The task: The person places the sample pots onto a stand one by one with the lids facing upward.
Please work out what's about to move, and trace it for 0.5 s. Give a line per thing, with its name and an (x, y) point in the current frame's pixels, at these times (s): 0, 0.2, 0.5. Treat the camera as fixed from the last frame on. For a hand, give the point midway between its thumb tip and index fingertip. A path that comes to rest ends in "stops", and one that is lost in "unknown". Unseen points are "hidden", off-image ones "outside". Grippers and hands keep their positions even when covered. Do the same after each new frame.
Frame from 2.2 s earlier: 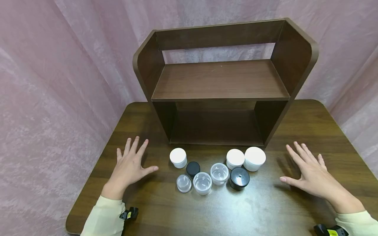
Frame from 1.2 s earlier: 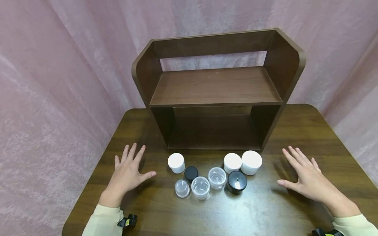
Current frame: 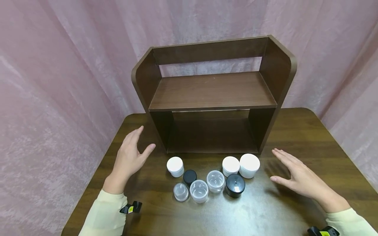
left hand: (147, 136) (146, 125) (146, 111)
right hand: (269, 164) (264, 163) (259, 162)

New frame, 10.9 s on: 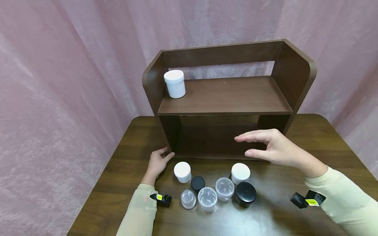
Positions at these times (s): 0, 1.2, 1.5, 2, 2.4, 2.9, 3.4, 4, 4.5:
right hand: (239, 147) (248, 171) (246, 173) (244, 175) (243, 174) (240, 174) (239, 173) (237, 170) (238, 168)

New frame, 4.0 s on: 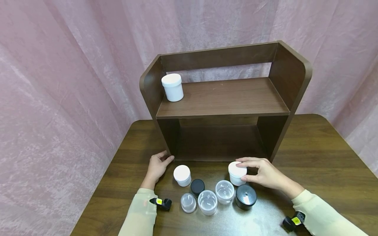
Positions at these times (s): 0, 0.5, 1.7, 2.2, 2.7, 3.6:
medium white lidded pot: (237, 173) (237, 172) (234, 166) (228, 162) (219, 153) (207, 136)
right hand: (237, 172) (237, 170) (234, 164) (228, 160) (220, 151) (208, 133)

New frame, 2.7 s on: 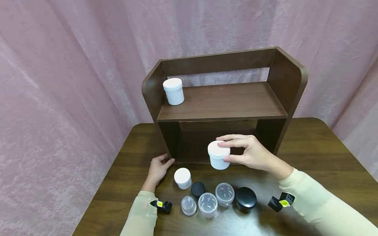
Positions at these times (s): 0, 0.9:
medium white lidded pot: (219, 155) (207, 137)
right hand: (220, 153) (208, 135)

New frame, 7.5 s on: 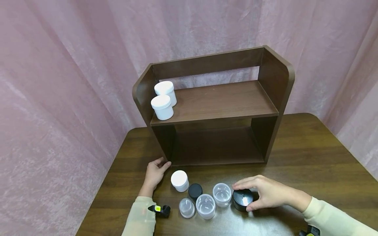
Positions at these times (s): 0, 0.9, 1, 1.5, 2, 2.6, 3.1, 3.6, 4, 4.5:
large black lidded pot: (243, 199) (243, 185) (242, 184) (242, 182) (239, 182) (237, 182) (237, 178) (235, 173) (233, 164) (231, 151)
right hand: (237, 196) (237, 184) (237, 183) (239, 183) (236, 181) (235, 178) (235, 172) (236, 166) (235, 158) (232, 145)

